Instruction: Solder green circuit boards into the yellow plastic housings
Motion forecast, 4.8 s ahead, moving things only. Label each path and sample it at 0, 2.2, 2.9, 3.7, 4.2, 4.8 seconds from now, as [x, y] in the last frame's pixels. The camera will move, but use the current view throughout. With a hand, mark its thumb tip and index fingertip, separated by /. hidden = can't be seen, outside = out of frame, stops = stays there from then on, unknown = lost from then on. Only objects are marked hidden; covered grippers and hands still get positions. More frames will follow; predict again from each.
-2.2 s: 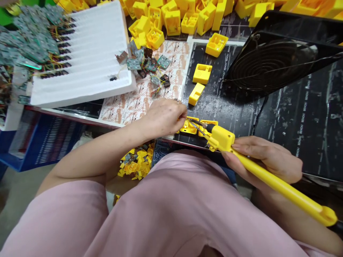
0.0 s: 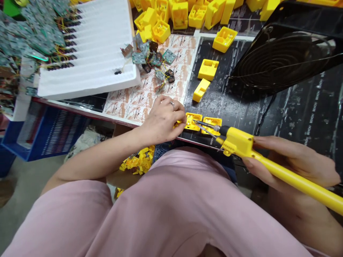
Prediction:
yellow soldering gun: [239, 143] [245, 109] [241, 108] [209, 106] [211, 104] [253, 135]
yellow plastic housing: [212, 126] [215, 125] [214, 124] [201, 124] [200, 126] [204, 126]
yellow plastic housing: [201, 90] [201, 90] [188, 112] [187, 121] stops
small green circuit board: [160, 74] [160, 74] [160, 74] [164, 106] [166, 125] hidden
right hand: [239, 150]/[248, 136] [211, 133]/[221, 120] [213, 133]/[218, 116] [192, 133]/[192, 118] [190, 131]/[192, 115] [277, 139]/[278, 118]

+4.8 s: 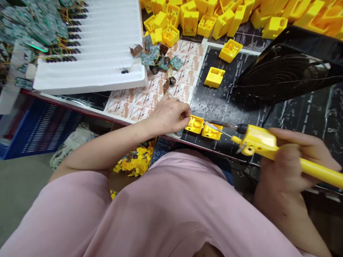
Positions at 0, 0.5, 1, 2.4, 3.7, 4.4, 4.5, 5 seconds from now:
yellow soldering gun: [259, 142] [227, 140] [239, 139] [247, 142] [271, 129] [222, 76] [210, 82] [251, 122]
yellow plastic housing: [212, 131] [212, 131] [212, 131] [212, 131] [212, 131] [198, 103] [195, 105] [195, 116]
left hand: [186, 118]/[185, 119] [186, 117]/[185, 118] [186, 117]/[185, 118] [181, 123]/[180, 126] [183, 126]/[180, 129] [177, 97]/[182, 98] [178, 98]/[178, 100] [181, 105]/[183, 106]
right hand: [282, 147]/[283, 127] [222, 148]/[233, 153] [241, 149]/[250, 153] [243, 148]/[260, 135] [237, 149]/[245, 130] [199, 115]/[203, 92] [196, 115]/[195, 95] [243, 142]/[274, 102]

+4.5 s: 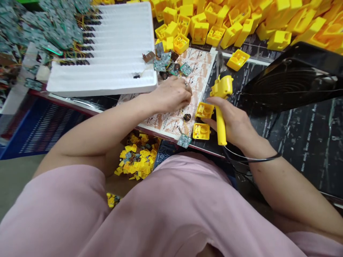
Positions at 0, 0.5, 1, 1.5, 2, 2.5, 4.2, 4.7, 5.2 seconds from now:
yellow soldering gun: [222, 89] [267, 129] [261, 139] [235, 142] [251, 139] hidden hidden [279, 135] [298, 137]
yellow plastic housing: [205, 111] [204, 121] [204, 121] [204, 121] [204, 121] [204, 121] [204, 121] [207, 119] hidden
yellow plastic housing: [201, 131] [201, 131] [201, 131] [201, 131] [201, 131] [201, 131] [201, 131] [202, 141] hidden
left hand: [187, 103]/[186, 105] [191, 110]/[192, 111] [192, 118]/[190, 121] [195, 119]/[190, 121] [194, 118]/[190, 121] [171, 105]/[173, 106] [198, 113]/[194, 116] [202, 146]/[215, 122] [201, 113]/[207, 103]
right hand: [205, 120]/[206, 101] [259, 149]/[291, 112] [261, 144]/[279, 128] [232, 151]/[247, 155] [244, 150]/[259, 152] unknown

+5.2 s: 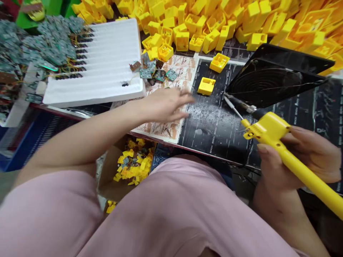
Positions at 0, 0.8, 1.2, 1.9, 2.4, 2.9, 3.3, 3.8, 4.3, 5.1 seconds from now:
yellow soldering gun: [270, 131] [265, 124] [242, 122] [229, 117] [225, 114] [207, 116] [214, 115] [223, 119] [230, 145] [230, 149]
yellow plastic housing: [206, 86] [206, 86] [206, 86] [207, 130] [207, 131] [202, 132] stops
yellow plastic housing: [219, 63] [221, 62] [197, 94] [188, 126] [186, 130] stops
small green circuit board: [171, 74] [171, 74] [171, 74] [171, 74] [167, 97] [162, 121] [165, 124] hidden hidden hidden
left hand: [185, 115]/[192, 105] [216, 77]/[225, 63] [193, 102]/[205, 92] [194, 126]/[197, 107] [168, 69]/[170, 65] [162, 117]/[165, 115] [172, 122]/[170, 117] [178, 128]/[177, 130] [177, 131]/[177, 133] [177, 131]/[176, 134]
right hand: [249, 139]/[297, 128] [219, 143]/[236, 129] [213, 141]/[222, 129] [208, 137]/[211, 124] [202, 137]/[206, 122] [192, 137]/[190, 125] [193, 141]/[196, 123] [200, 143]/[203, 130] [236, 154]/[240, 137] [233, 164]/[234, 162]

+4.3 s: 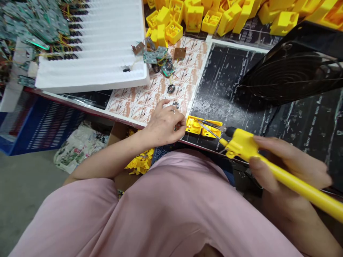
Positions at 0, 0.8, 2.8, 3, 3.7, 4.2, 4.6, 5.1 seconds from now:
yellow soldering gun: [243, 145] [243, 149] [257, 126] [257, 125] [249, 100] [221, 104] [229, 101] [253, 122]
yellow plastic housing: [212, 128] [212, 128] [212, 128] [212, 128] [217, 118] [200, 121] [198, 116] [198, 116]
small green circuit board: [180, 54] [180, 54] [180, 54] [180, 54] [182, 64] [170, 113] hidden hidden
left hand: [183, 125]/[182, 127] [183, 125]/[181, 128] [185, 120]/[183, 123] [186, 86]/[183, 86] [189, 51]/[178, 52] [172, 89]/[177, 88] [187, 110]/[180, 104] [184, 107]/[187, 108]
right hand: [248, 155]/[256, 137] [246, 166]/[245, 163] [239, 154]/[248, 132] [235, 143]/[243, 125] [218, 128]/[224, 112] [203, 129]/[204, 115] [201, 127]/[206, 111] [232, 149]/[248, 117]

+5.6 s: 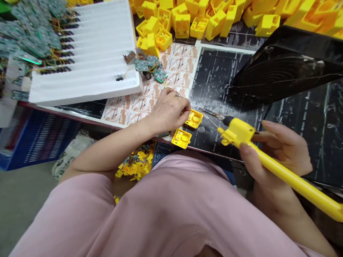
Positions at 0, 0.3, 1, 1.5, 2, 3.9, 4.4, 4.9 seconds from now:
yellow soldering gun: [239, 133] [224, 135] [236, 132] [240, 132] [229, 141] [255, 129] [257, 130] [297, 139]
yellow plastic housing: [164, 39] [164, 39] [164, 39] [164, 39] [164, 39] [164, 39] [179, 50] [209, 130]
left hand: [187, 110]/[186, 113] [188, 110]/[186, 113] [188, 111]/[187, 112] [184, 111]/[184, 113] [183, 117]/[182, 120] unknown
right hand: [221, 161]/[220, 140] [222, 144]/[232, 147] [234, 143]/[244, 143] [237, 141]/[284, 123] [230, 152]/[239, 143] [249, 136]/[268, 128] [254, 135]/[267, 131] [264, 163]/[300, 136]

